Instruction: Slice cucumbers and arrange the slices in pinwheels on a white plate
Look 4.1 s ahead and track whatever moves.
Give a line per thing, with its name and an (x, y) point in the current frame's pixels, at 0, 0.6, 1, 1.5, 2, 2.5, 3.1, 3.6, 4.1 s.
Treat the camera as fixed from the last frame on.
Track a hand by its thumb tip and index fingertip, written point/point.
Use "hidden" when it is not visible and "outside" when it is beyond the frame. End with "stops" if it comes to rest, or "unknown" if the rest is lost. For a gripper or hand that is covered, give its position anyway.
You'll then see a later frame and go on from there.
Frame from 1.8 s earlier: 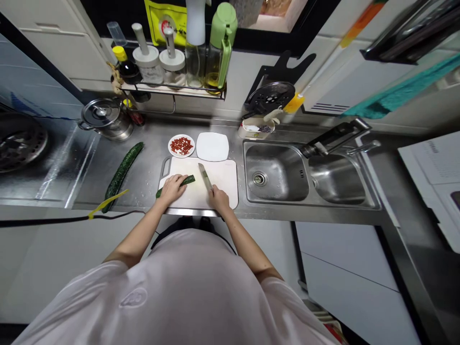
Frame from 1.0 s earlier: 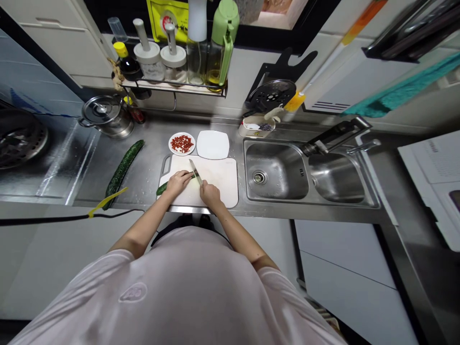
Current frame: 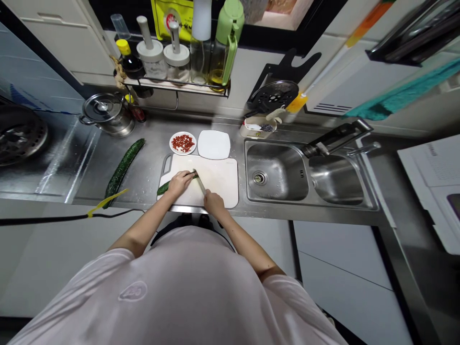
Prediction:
kitchen knife with black handle: (202, 186) (199, 182) (196, 177) (197, 176) (195, 174) (195, 176) (198, 179) (197, 178) (194, 174)
right hand: (207, 196)/(206, 194) (205, 191)/(204, 190) (203, 186)/(201, 184) (203, 187)/(201, 185) (201, 183)/(199, 181) (202, 186)/(200, 185) (203, 188)/(202, 188) (204, 188)/(201, 187) (200, 184)/(198, 182)

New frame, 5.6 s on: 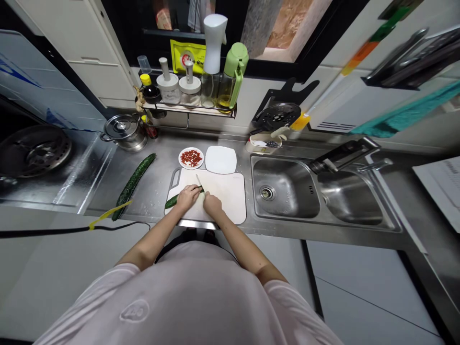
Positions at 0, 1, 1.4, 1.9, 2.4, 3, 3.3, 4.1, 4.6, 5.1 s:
kitchen knife with black handle: (203, 190) (206, 197) (207, 198) (202, 188) (204, 193) (209, 201) (210, 202) (220, 199) (220, 203) (221, 199)
thin cucumber slice: hidden hidden hidden hidden hidden hidden hidden (211, 188) (208, 195) (186, 176)
left hand: (199, 193)/(203, 190) (199, 193)/(202, 189) (199, 193)/(203, 189) (199, 193)/(202, 189) (199, 192)/(202, 189) (199, 192)/(202, 189) (199, 192)/(202, 188) (204, 188)/(204, 181) (208, 193)/(208, 191) (186, 176)/(184, 176)
right hand: (208, 200)/(206, 197) (212, 208)/(210, 206) (212, 209)/(211, 207) (207, 199)/(205, 195) (210, 204)/(208, 201) (215, 212)/(213, 210) (216, 213)/(215, 211) (226, 209)/(227, 199) (226, 212)/(226, 203) (230, 211)/(231, 203)

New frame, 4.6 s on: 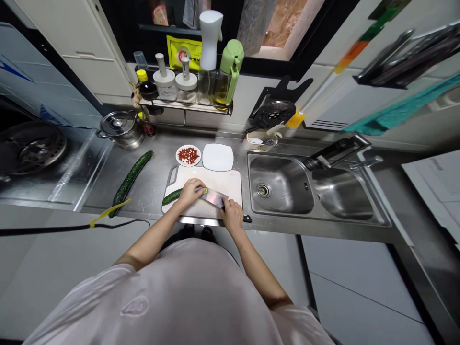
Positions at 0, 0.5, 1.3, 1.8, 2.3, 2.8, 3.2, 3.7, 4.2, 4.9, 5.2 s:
kitchen knife with black handle: (217, 199) (218, 195) (219, 195) (217, 194) (213, 188) (205, 190) (205, 189) (203, 189) (204, 193) stops
thin cucumber slice: (206, 191) (183, 173) stops
left hand: (205, 189)/(206, 188) (183, 173)/(182, 173) (180, 170)/(181, 170) (182, 172)/(182, 171) (193, 187)/(195, 186) (197, 188)/(199, 186) stops
right hand: (223, 209)/(223, 199) (227, 207)/(228, 200) (228, 208)/(229, 202) (225, 205)/(226, 201) (220, 200)/(219, 200) (211, 201)/(211, 200) (210, 201)/(210, 199) (209, 201)/(209, 200) (210, 205)/(209, 203) stops

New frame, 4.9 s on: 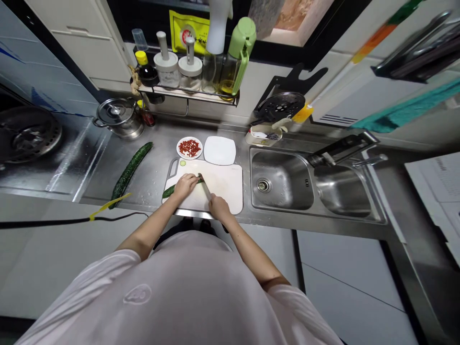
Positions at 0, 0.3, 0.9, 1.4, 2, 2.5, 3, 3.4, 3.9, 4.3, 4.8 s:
kitchen knife with black handle: (206, 190) (205, 188) (206, 191) (202, 183) (203, 186) (204, 186) (202, 183) (201, 182) (203, 186) (200, 179) (204, 187)
right hand: (212, 202)/(211, 199) (211, 199)/(210, 197) (212, 201)/(210, 200) (209, 194)/(206, 192) (210, 197)/(207, 195) (210, 197)/(208, 195) (208, 193)/(206, 192) (208, 192)/(206, 191) (209, 196)/(207, 195) (206, 190)/(204, 189) (209, 198)/(207, 196)

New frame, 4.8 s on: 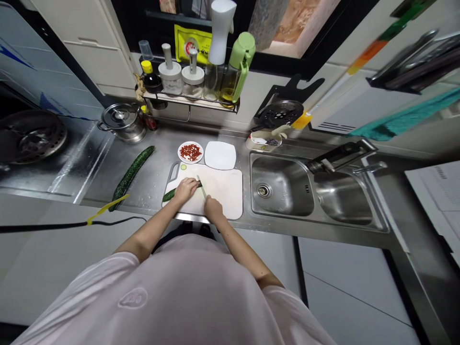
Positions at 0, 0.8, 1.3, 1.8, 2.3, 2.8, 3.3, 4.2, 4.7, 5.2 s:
kitchen knife with black handle: (203, 191) (202, 188) (203, 190) (202, 187) (205, 194) (206, 198) (207, 199) (210, 200) (210, 195) (210, 192)
thin cucumber slice: hidden hidden hidden hidden hidden hidden hidden (204, 187) (203, 182) (194, 179)
left hand: (197, 186)/(201, 184) (198, 185)/(201, 184) (198, 186)/(201, 184) (198, 185)/(200, 184) (198, 185)/(201, 184) (198, 185)/(201, 184) (198, 185)/(201, 184) (198, 186)/(200, 184) (196, 186)/(198, 183) (191, 180)/(192, 177)
right hand: (209, 203)/(207, 201) (209, 201)/(206, 198) (209, 203)/(207, 201) (208, 200)/(206, 198) (211, 208)/(210, 206) (212, 211)/(211, 209) (213, 213)/(212, 211) (215, 212)/(215, 211) (215, 208)/(214, 206) (218, 203)/(217, 199)

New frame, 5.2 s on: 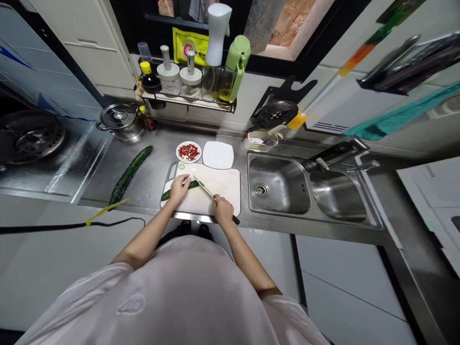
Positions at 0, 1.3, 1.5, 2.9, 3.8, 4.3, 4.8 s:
kitchen knife with black handle: (208, 191) (217, 192) (216, 192) (217, 192) (209, 186) (205, 189) (204, 189)
thin cucumber slice: (192, 178) (183, 170) (184, 168) stops
left hand: (190, 179)/(190, 176) (183, 171)/(181, 169) (184, 168)/(183, 166) (182, 171)/(182, 168) (194, 184)/(196, 182) stops
right hand: (216, 201)/(215, 198) (227, 205)/(227, 197) (226, 205)/(227, 197) (226, 203)/(225, 198) (214, 198)/(213, 197) (210, 200)/(210, 200) (209, 200)/(209, 201)

